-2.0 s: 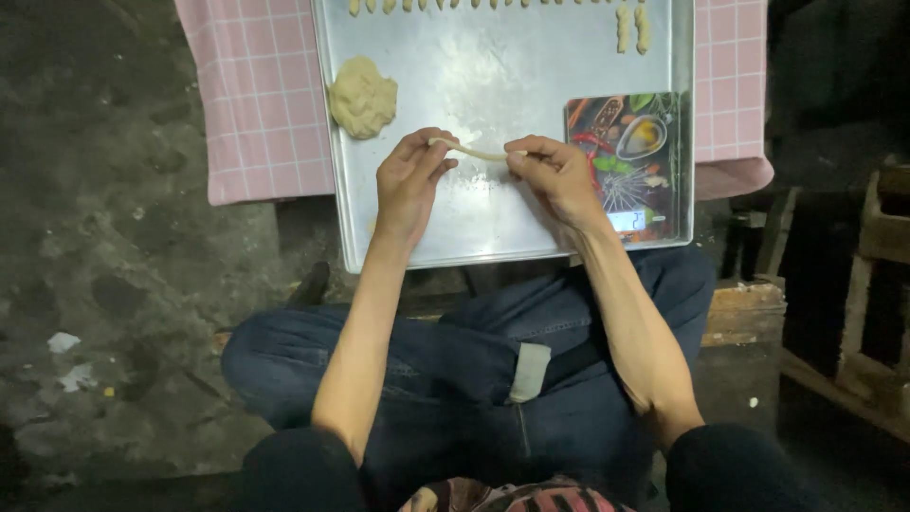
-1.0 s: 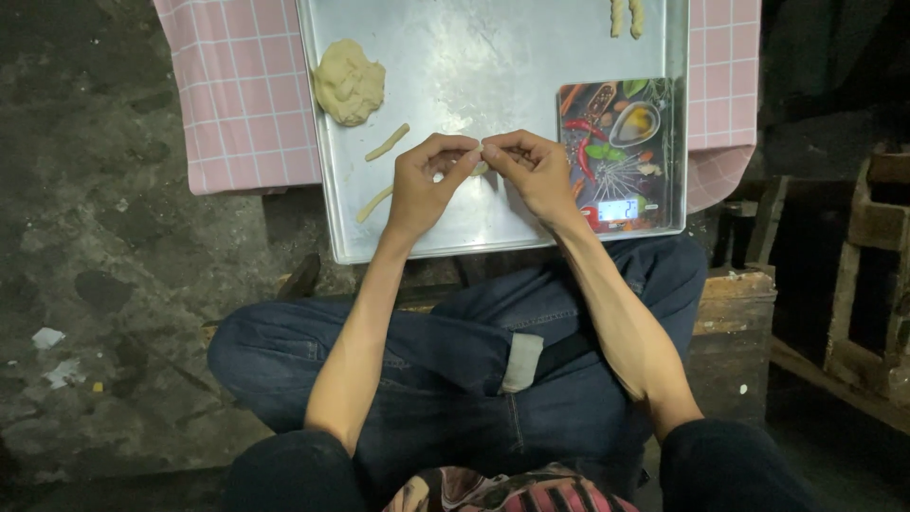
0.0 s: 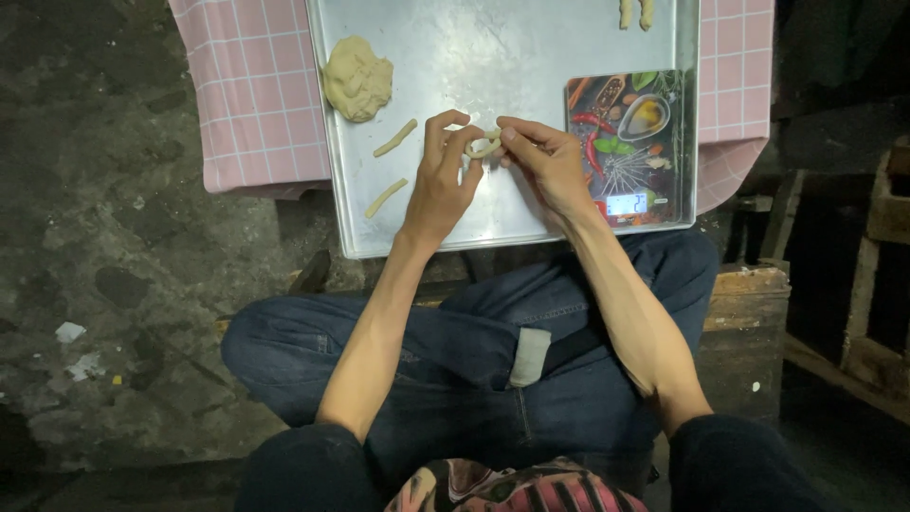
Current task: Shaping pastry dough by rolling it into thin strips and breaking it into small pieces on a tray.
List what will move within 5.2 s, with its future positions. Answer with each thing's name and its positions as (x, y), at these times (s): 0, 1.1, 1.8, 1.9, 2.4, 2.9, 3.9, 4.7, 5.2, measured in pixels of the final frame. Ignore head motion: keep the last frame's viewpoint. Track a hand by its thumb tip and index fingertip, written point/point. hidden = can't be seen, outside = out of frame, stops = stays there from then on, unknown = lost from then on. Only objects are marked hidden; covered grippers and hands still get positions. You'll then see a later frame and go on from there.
dough strip: (483, 146) (490, 139) (489, 136) (489, 136) (489, 138) (493, 137) (496, 132) (484, 133) (545, 106)
left hand: (475, 155)/(480, 140) (480, 146)/(483, 141) (469, 147)/(478, 141) (471, 150)/(482, 137) (481, 143)/(483, 138) (476, 144)/(486, 132) (480, 144)/(480, 130) (483, 137)/(474, 121) (536, 105)/(528, 81)
right hand: (506, 133)/(500, 125) (509, 135)/(498, 128) (508, 134)/(500, 125) (508, 133)/(500, 125) (505, 137)/(495, 129) (511, 132)/(502, 122) (513, 131)/(508, 119) (499, 143)/(501, 126) (553, 114)/(547, 103)

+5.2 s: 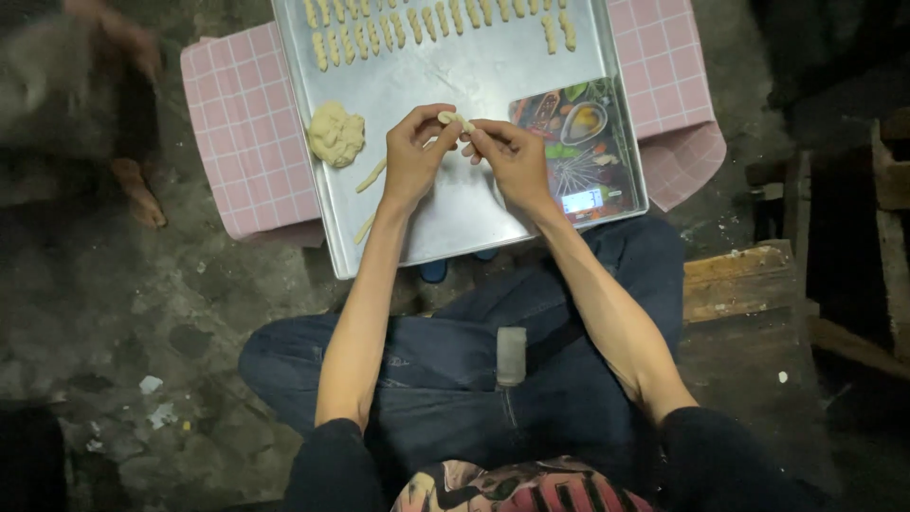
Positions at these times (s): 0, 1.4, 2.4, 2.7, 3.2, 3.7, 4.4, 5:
dough strip: (458, 122) (539, 31) (532, 36) (533, 37) (536, 49) stops
dough strip: (365, 228) (365, 228) (365, 228) (365, 228) (365, 228) (364, 230) (363, 233) (537, 146)
left hand: (461, 124)/(453, 107) (536, 21)/(534, 13) (516, 22)/(516, 31) (517, 17)/(524, 19) (541, 30)/(531, 33) (427, 84)/(430, 86) (270, 162)/(273, 163) (278, 164)/(286, 164)
right hand: (473, 129)/(468, 121) (539, 44)/(540, 44) (533, 52)/(537, 59) (534, 57)/(539, 62) (576, 48)/(573, 47) (564, 52)/(560, 45) (362, 236)/(354, 226) (538, 150)/(539, 145)

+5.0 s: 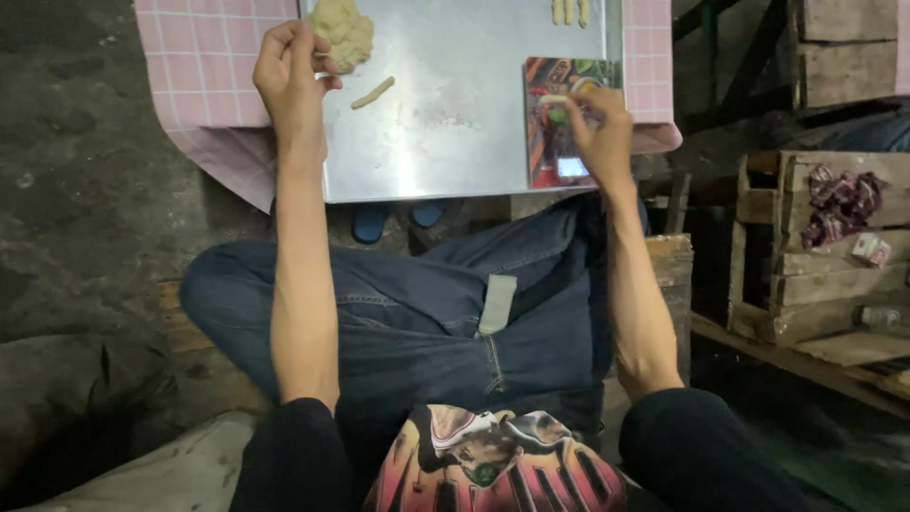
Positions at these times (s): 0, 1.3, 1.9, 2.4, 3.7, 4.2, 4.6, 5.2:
dough strip: (557, 100) hidden (570, 121) (446, 132) hidden (445, 144) (446, 122) (471, 82)
left hand: (306, 29)/(310, 34) (273, 87)/(279, 87) (306, 46)/(303, 56) (277, 47)/(288, 53) (305, 31)/(315, 42) (328, 54)/(334, 66) (322, 55)/(330, 68) (358, 52)/(364, 61)
right hand: (566, 101)/(567, 97) (802, 325)/(803, 305) (567, 129)/(579, 116) (471, 136)/(459, 112) (404, 129)/(427, 77) (434, 199)/(446, 169) (403, 148)/(450, 120) (438, 91)/(473, 45)

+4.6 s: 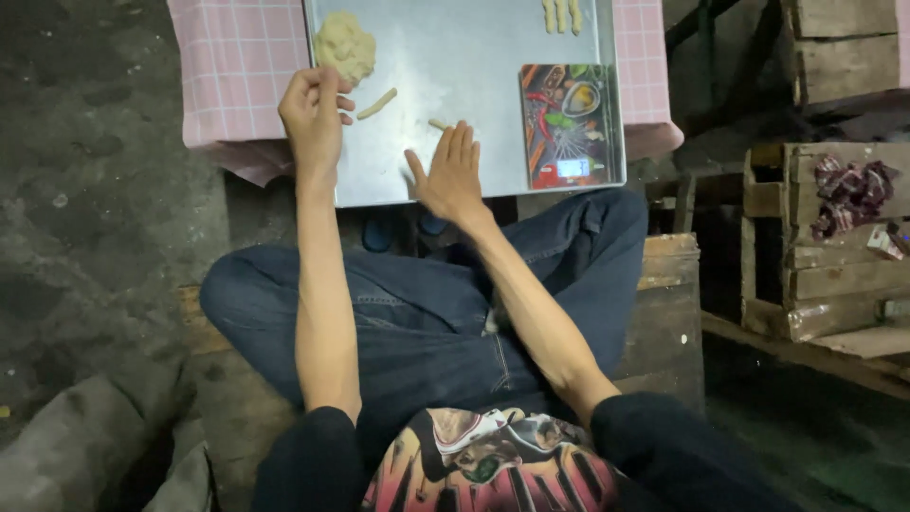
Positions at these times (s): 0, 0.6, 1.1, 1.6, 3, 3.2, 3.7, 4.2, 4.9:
dough strip: (448, 128) (471, 90) (481, 133) hidden (464, 95) (457, 61) (458, 99) (460, 139) (465, 66)
left hand: (331, 69)/(338, 81) (363, 65)/(370, 73) (344, 82)/(348, 85) (212, 89)/(215, 97) (268, 68)/(288, 80) (268, 68)/(288, 79) (279, 72)/(299, 88) (306, 86)/(315, 98) (311, 86)/(320, 101)
right hand: (408, 154)/(453, 127) (441, 100)/(472, 55) (462, 173)/(476, 140) (430, 120)/(447, 72) (416, 104)/(435, 66) (394, 36)/outside (415, 124)/(427, 79) (464, 164)/(466, 149) (438, 72)/(460, 31)

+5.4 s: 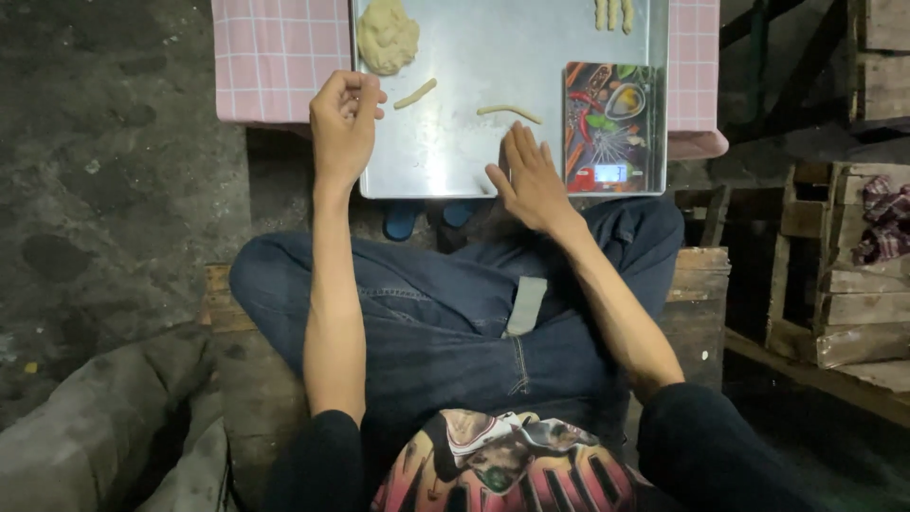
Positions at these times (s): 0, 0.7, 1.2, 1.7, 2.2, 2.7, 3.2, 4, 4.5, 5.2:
dough strip: (509, 108) (529, 71) (507, 129) (504, 95) (499, 87) (502, 140) (514, 61) (494, 135) (509, 102) (506, 91)
left hand: (373, 80)/(377, 90) (367, 82)/(373, 92) (367, 84)/(372, 92) (365, 83)/(371, 91) (375, 75)/(383, 90) (392, 85)/(396, 89) (397, 87)/(402, 96) (458, 130)/(478, 102) (485, 100)/(482, 99) (474, 74)/(479, 60)
right hand: (488, 169)/(508, 131) (496, 57)/(543, 25) (504, 179)/(515, 139) (453, 101)/(481, 54) (453, 84)/(479, 34) (460, 174)/(478, 134) (455, 13)/outside (509, 149)/(508, 132) (527, 122)/(526, 107) (532, 89)/(526, 76)

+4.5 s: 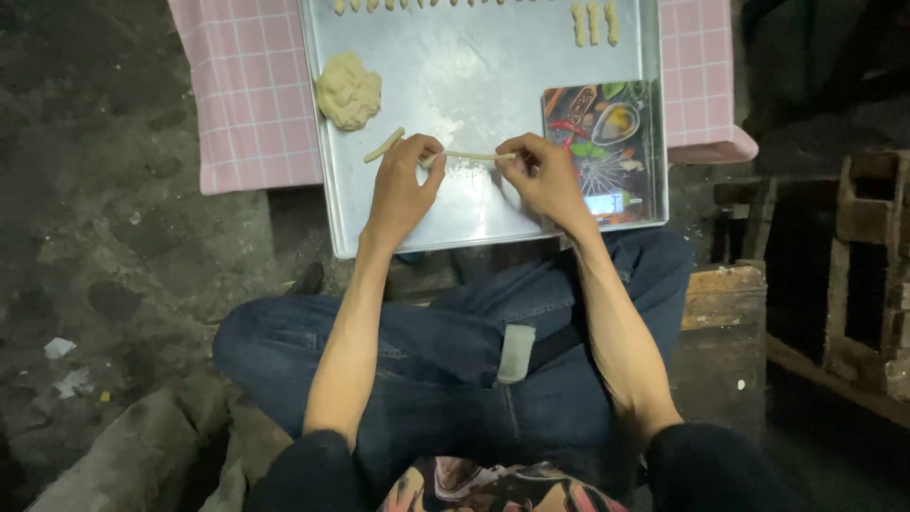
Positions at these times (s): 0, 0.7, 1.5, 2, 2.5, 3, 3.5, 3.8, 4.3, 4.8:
dough strip: (471, 156) (462, 153) (463, 157) (463, 155) (466, 154) (459, 149) (458, 144) (454, 145) (467, 140) (458, 148)
left hand: (447, 155)/(445, 153) (427, 133)/(434, 117) (459, 146)/(459, 138) (460, 154)/(456, 145) (449, 152)/(449, 149) (457, 157)/(456, 146) (448, 138)/(452, 147) (438, 136)/(435, 134) (451, 150)/(459, 139) (441, 140)/(443, 132)
right hand: (501, 166)/(498, 151) (493, 141)/(489, 124) (468, 141)/(464, 140) (459, 152)/(457, 146) (479, 143)/(479, 135) (482, 143)/(479, 140) (474, 149)/(478, 137) (464, 154)/(464, 139) (489, 145)/(487, 135) (468, 153)/(468, 142)

